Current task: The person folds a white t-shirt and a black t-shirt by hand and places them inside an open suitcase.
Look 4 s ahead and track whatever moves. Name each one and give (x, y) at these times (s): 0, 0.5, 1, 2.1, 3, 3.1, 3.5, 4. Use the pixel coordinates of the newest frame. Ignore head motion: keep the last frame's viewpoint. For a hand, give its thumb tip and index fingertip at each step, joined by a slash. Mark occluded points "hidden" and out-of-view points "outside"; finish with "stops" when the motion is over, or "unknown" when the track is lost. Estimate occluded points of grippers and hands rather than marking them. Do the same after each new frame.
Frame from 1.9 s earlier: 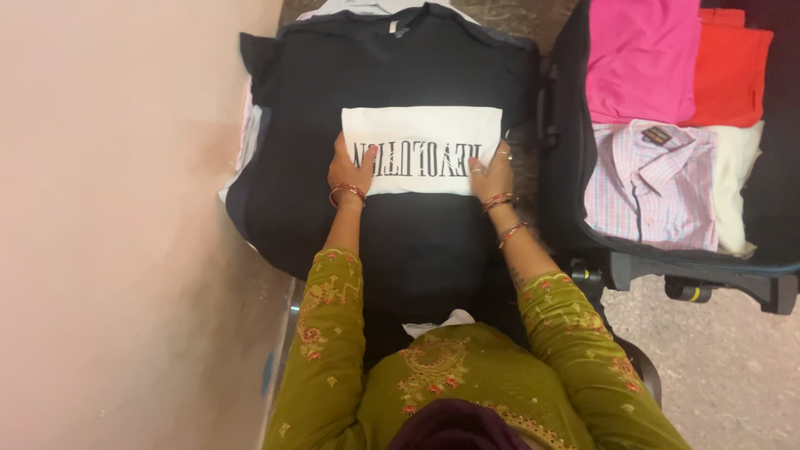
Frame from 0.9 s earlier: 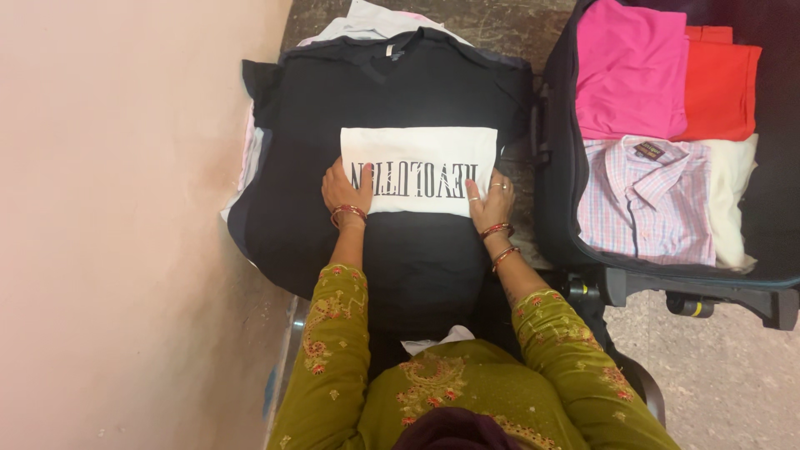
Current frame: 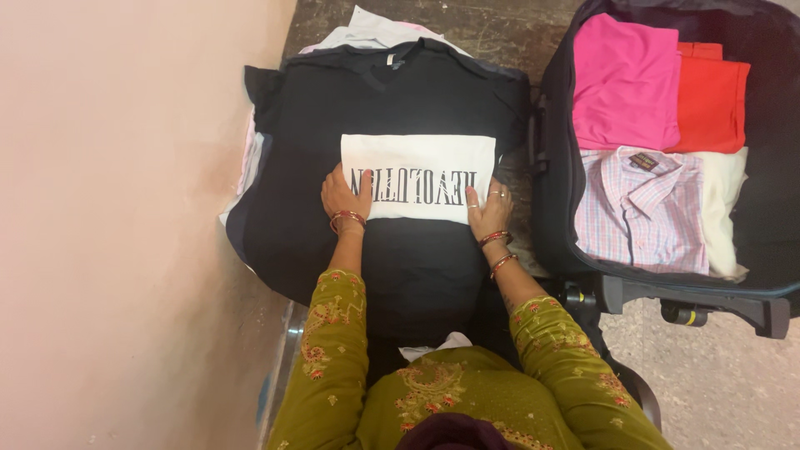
left hand: (368, 172)/(343, 163) (369, 172)/(344, 163) (368, 173)/(344, 163) (369, 172)/(344, 161) (433, 199)/(392, 157) stops
right hand: (469, 190)/(488, 178) (470, 190)/(488, 178) (471, 190)/(489, 179) (470, 190)/(488, 178) (468, 191)/(484, 180) (469, 190)/(484, 180) (469, 192)/(491, 172) (442, 205)/(448, 176)

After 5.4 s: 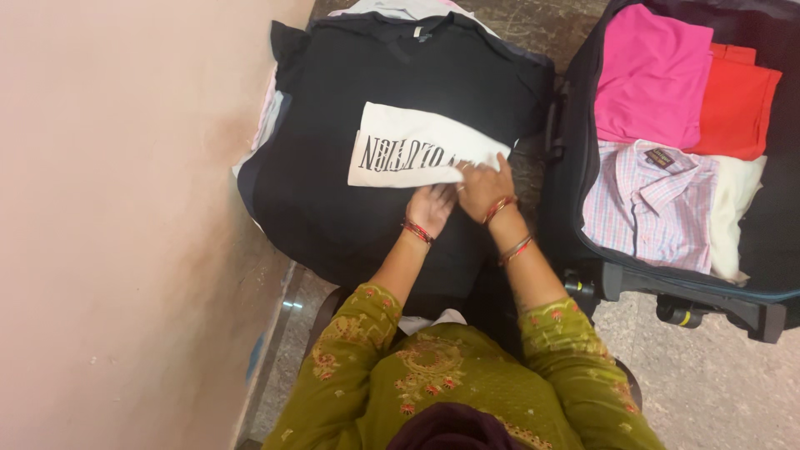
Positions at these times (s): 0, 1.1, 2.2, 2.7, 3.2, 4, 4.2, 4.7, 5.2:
white t-shirt with REVOLUTION print: (428, 150) (454, 169) (774, 192) (741, 215) (742, 204) (722, 202) stops
left hand: (431, 179)/(443, 173) (373, 173)/(406, 151) (730, 146)/(732, 159) (693, 264)/(683, 222) (659, 253)/(695, 190) (602, 211)/(614, 151) (602, 214)/(610, 153) (622, 251)/(597, 185) (574, 152)/(557, 111)
right hand: (460, 184)/(459, 166) (492, 185)/(490, 169) (743, 268)/outside (742, 281)/(754, 282) (651, 267)/(723, 221) (648, 238)/(712, 164) (633, 246)/(693, 167) (634, 240)/(696, 165) (636, 233)/(703, 160)

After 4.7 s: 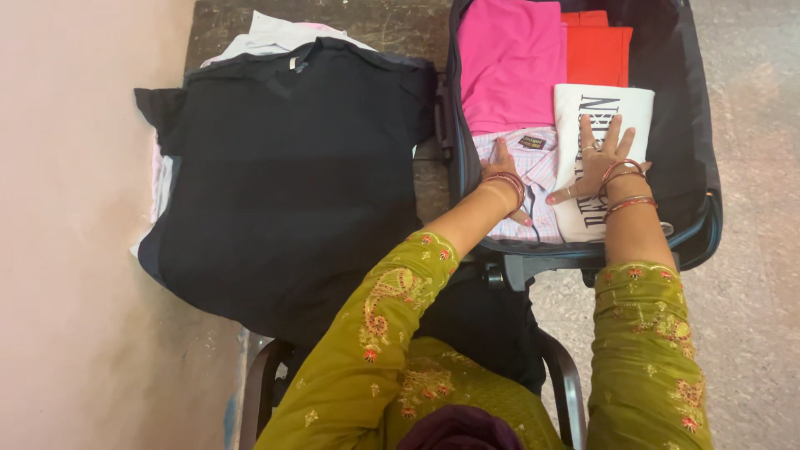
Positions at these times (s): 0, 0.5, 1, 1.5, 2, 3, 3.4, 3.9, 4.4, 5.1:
left hand: (541, 220)/(504, 160) (456, 143)/(430, 107) (394, 188)/(356, 148) (392, 191)/(356, 153) (390, 191)/(354, 152) (358, 181)/(319, 152) (365, 213)/(319, 177) (387, 263)/(338, 215) (397, 284)/(353, 228) (393, 264)/(354, 224)
right hand: (548, 206)/(586, 116) (549, 198)/(590, 109) (560, 190)/(590, 108) (520, 176)/(548, 109) (482, 137)/(509, 77) (371, 207)/(395, 167) (386, 215)/(416, 180) (403, 252)/(415, 227) (404, 254)/(424, 240) (412, 237)/(420, 239)

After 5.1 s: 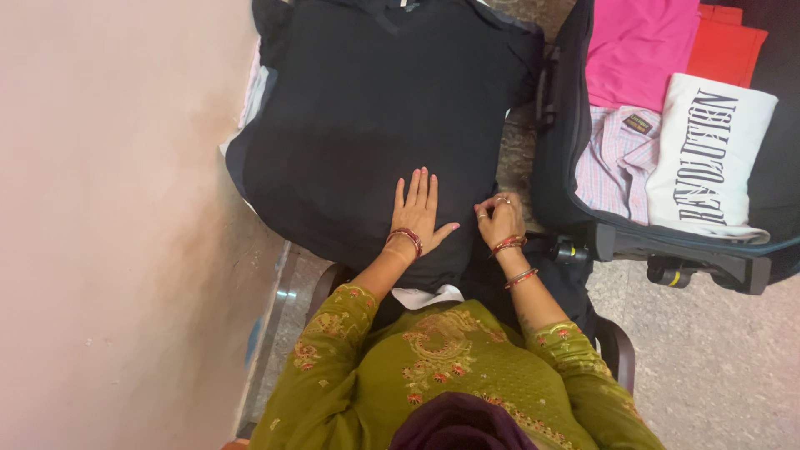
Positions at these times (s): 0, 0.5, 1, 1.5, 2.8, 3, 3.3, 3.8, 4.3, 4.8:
black V-neck t-shirt: (375, 129) (374, 133) (377, 130) (373, 142) (437, 113) (425, 110) (414, 103) (421, 99) (421, 95) (413, 126)
left hand: (457, 224)/(430, 175) (472, 223)/(452, 188) (451, 222)/(454, 204) (446, 254)/(441, 216) (359, 161)/(365, 158) (335, 157)/(337, 144) (337, 154)/(340, 148) (346, 150)/(340, 141) (357, 157)/(335, 140) (318, 210)/(285, 186)
right hand: (477, 205)/(483, 209) (468, 182)/(472, 180) (488, 131)/(472, 134) (473, 82)/(457, 89) unknown

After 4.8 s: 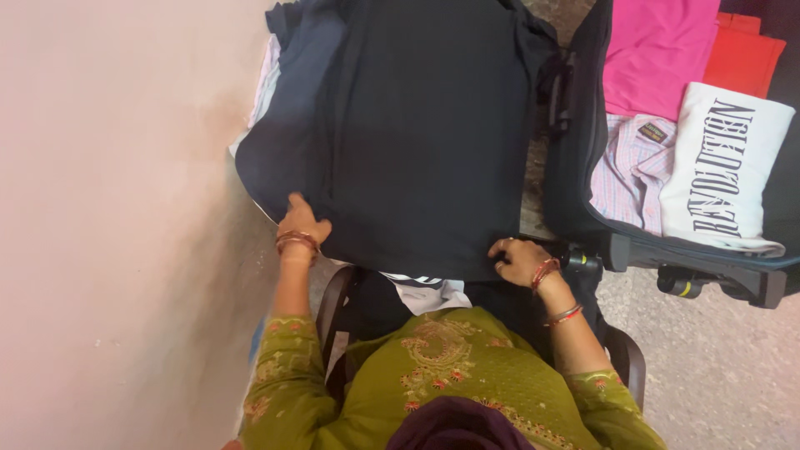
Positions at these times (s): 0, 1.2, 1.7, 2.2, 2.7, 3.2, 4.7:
black V-neck t-shirt: (425, 131) (437, 125) (438, 122) (429, 118) (425, 124) (431, 137) (436, 120)
left hand: (329, 215)/(297, 189) (434, 153)/(391, 116) (434, 154)/(391, 118) (433, 153)/(391, 117) (433, 156)/(391, 121) (432, 156)/(390, 120) (438, 155)/(396, 120)
right hand: (498, 266)/(491, 253) (539, 64)/(555, 56) (569, 46)/outside (514, 56)/(492, 16) (499, 45)/(512, 24) (539, 27)/(547, 33) (485, 214)/(498, 184)

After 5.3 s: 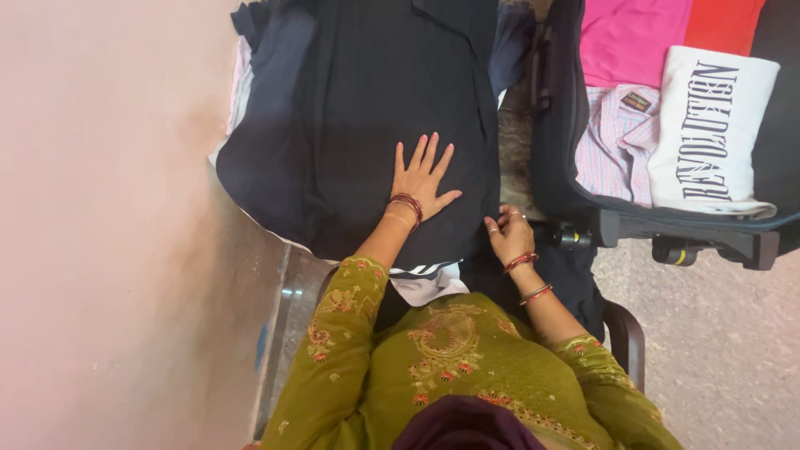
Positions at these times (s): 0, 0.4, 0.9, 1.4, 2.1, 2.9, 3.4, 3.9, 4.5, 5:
black V-neck t-shirt: (400, 106) (397, 104) (391, 111) (387, 115) (393, 112) (399, 112) (382, 115) (378, 118) (397, 118) (398, 119)
left hand: (459, 193)/(450, 144) (453, 183)/(439, 153) (448, 165)/(442, 165) (447, 173)/(437, 166) (435, 41)/(433, 52) (433, 1)/outside (488, 4)/outside outside (417, 9)/(394, 9) (413, 7)/outside
right hand: (486, 219)/(501, 208) (496, 200)/(505, 197) (434, 250)/(429, 232) (456, 154)/(466, 129) (439, 165)/(458, 127) (436, 166)/(454, 129) (439, 170)/(456, 130) stops

